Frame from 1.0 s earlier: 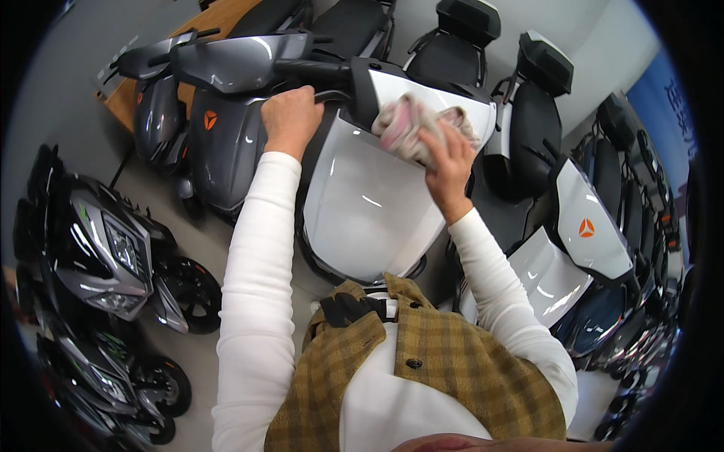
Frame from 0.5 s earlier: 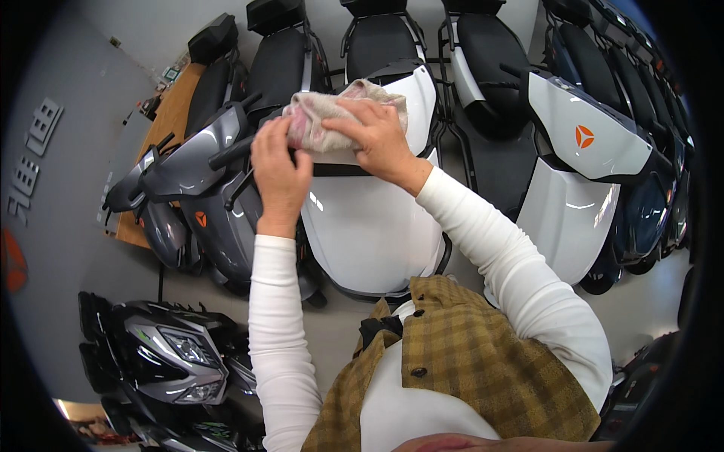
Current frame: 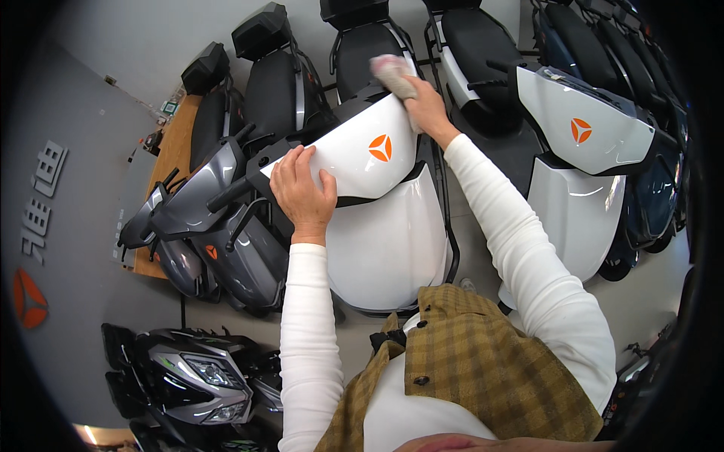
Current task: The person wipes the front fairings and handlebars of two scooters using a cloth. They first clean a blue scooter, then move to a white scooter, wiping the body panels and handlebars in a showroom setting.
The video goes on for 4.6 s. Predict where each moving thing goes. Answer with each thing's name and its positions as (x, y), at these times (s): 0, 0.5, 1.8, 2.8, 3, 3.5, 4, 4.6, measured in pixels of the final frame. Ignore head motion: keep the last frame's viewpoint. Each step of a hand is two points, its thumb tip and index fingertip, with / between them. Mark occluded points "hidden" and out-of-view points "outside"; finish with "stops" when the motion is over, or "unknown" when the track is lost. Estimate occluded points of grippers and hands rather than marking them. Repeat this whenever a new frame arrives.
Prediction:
pink and beige cloth: (395, 77) (372, 77) (429, 161) (418, 196) (356, 220) (304, 187) (306, 206) (361, 291)
white scooter's handlebar with orange logo: (348, 147) (349, 147) (348, 153) (334, 159) stops
left hand: (319, 171)/(311, 149) (320, 173)/(309, 151) (324, 166)/(313, 145) (367, 212)/(364, 195) (357, 237)/(349, 224) (377, 256)/(335, 233) (370, 261)/(343, 242) (381, 316)/(377, 313)
right hand: (408, 96)/(397, 76) (392, 79)/(382, 70) (449, 173)/(430, 163) (398, 226)/(380, 213) (369, 234)/(353, 222) (319, 193)/(306, 181) (313, 232)/(309, 227) (369, 315)/(361, 308)

